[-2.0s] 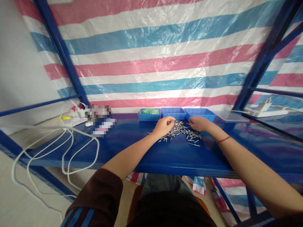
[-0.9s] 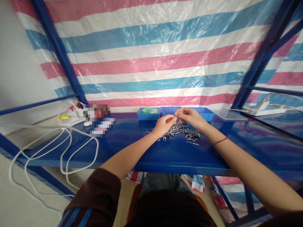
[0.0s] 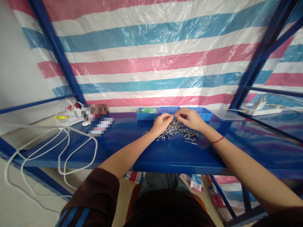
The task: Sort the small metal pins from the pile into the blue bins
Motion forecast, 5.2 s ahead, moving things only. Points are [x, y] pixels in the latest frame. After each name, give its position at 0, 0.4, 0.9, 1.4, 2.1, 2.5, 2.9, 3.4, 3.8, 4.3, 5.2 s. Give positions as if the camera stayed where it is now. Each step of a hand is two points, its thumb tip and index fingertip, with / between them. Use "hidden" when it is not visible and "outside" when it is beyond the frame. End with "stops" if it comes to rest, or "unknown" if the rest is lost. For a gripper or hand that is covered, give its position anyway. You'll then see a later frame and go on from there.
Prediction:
small metal pin: [174, 115] [177, 106] hidden hidden hidden hidden hidden hidden hidden hidden hidden
small metal pin: hidden hidden hidden [180, 124] [173, 114] [173, 114] [173, 116] hidden hidden hidden hidden
left hand: [173, 117]/[172, 118] [171, 120]/[171, 117] [173, 122]/[174, 121] [174, 123]/[175, 123] [172, 115]/[172, 115] [172, 114]/[172, 114] [173, 119]/[174, 121] [170, 120]/[171, 118] [170, 122]/[173, 121] [171, 123]/[174, 123] [176, 121]/[175, 122]
right hand: [176, 116]/[175, 118] [178, 107]/[178, 108] [184, 132]/[184, 131] [183, 126]/[181, 126] [173, 115]/[174, 117] [172, 113]/[175, 118] [175, 118]/[175, 117] [177, 109]/[174, 106] [188, 125]/[185, 126] [186, 125]/[185, 128] [173, 118]/[175, 119]

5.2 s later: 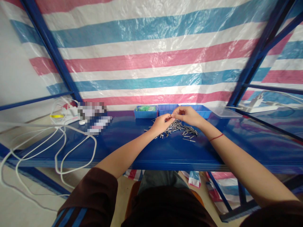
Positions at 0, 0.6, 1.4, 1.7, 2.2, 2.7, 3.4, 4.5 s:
small metal pin: [172, 117] [173, 115] [176, 110] [178, 104] hidden hidden hidden hidden
left hand: [175, 119]/[174, 120] [174, 118]/[172, 118] [174, 120]/[175, 121] [175, 125]/[176, 126] [174, 126]/[175, 128] [180, 134]/[181, 130] [177, 131]/[179, 130] [174, 116]/[174, 113]
right hand: [172, 116]/[174, 117] [177, 116]/[174, 117] [179, 111]/[179, 114] [180, 104]/[180, 105] [184, 120]/[183, 121] [186, 128]/[183, 128] [180, 127]/[182, 128] [176, 115]/[177, 116]

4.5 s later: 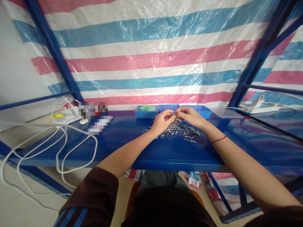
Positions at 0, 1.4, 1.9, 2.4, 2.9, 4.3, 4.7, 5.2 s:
small metal pin: [175, 113] [173, 112] [178, 104] hidden hidden hidden hidden hidden
small metal pin: hidden hidden hidden hidden [178, 118] [174, 109] [179, 107] hidden
left hand: [175, 117]/[175, 113] [171, 112]/[171, 114] [167, 110]/[168, 111] [173, 115]/[174, 117] [175, 120]/[176, 120] [172, 114]/[170, 112] [175, 127]/[175, 127] [175, 129]/[176, 128]
right hand: [177, 115]/[178, 117] [175, 114]/[176, 114] [180, 104]/[179, 106] [187, 122]/[188, 124] [180, 121]/[179, 122] [177, 108]/[176, 111] [179, 107]/[179, 109] [180, 126]/[181, 127]

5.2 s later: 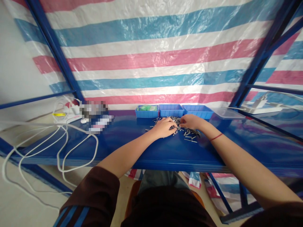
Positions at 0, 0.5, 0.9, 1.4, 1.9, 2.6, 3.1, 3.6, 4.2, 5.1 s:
small metal pin: hidden hidden [177, 116] [174, 113] [172, 109] hidden hidden hidden hidden hidden
small metal pin: hidden hidden hidden hidden hidden hidden hidden hidden [179, 118] [172, 111]
left hand: [176, 129]/[177, 128] [176, 129]/[178, 128] [176, 119]/[176, 117] [173, 114]/[173, 113] [170, 117]/[170, 111] [172, 124]/[174, 123] [173, 125]/[175, 125] [173, 125]/[175, 125] [175, 122]/[175, 117] [170, 111]/[170, 111]
right hand: [181, 125]/[182, 127] [183, 123]/[183, 126] [178, 118]/[178, 120] [175, 112]/[175, 117] [174, 107]/[174, 109] [185, 125]/[187, 127] [184, 124]/[182, 124] [182, 125]/[180, 126] [182, 119]/[179, 120] [171, 111]/[173, 112]

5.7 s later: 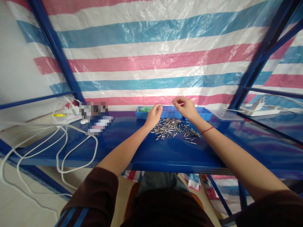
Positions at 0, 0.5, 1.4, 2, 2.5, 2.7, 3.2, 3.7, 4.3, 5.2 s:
left hand: [162, 108]/[162, 107] [167, 115]/[169, 117] [172, 122]/[173, 124] [175, 127]/[175, 126] [174, 130]/[175, 128] [174, 128]/[175, 129] [173, 126]/[174, 126] [174, 129]/[175, 128] [174, 127]/[173, 123] [171, 124]/[171, 126]
right hand: [174, 103]/[172, 104] [182, 123]/[180, 124] [182, 125]/[179, 124] [179, 127]/[178, 129] [176, 128]/[175, 125] [177, 128]/[175, 127] [174, 129]/[173, 128] [176, 128]/[174, 128] [177, 124]/[174, 123] [177, 123]/[175, 125]

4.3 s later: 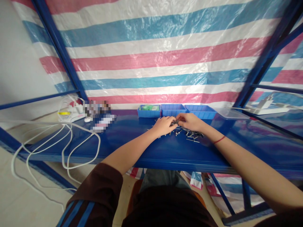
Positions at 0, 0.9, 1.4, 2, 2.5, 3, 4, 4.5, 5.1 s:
small metal pin: hidden hidden hidden hidden [183, 121] [179, 115] [176, 113] hidden hidden
left hand: [177, 125]/[176, 122] [174, 123]/[174, 124] [173, 124]/[174, 123] [173, 124]/[175, 124] [175, 124]/[176, 122] [178, 118]/[177, 117] [174, 114]/[176, 115] [171, 112]/[173, 112] [175, 119]/[177, 117]
right hand: [179, 123]/[176, 121] [179, 121]/[177, 123] [185, 122]/[183, 124] [185, 131]/[187, 131] [184, 124]/[184, 125] [180, 114]/[180, 112] [177, 113]/[179, 113] [178, 107]/[176, 104] [183, 129]/[180, 130]

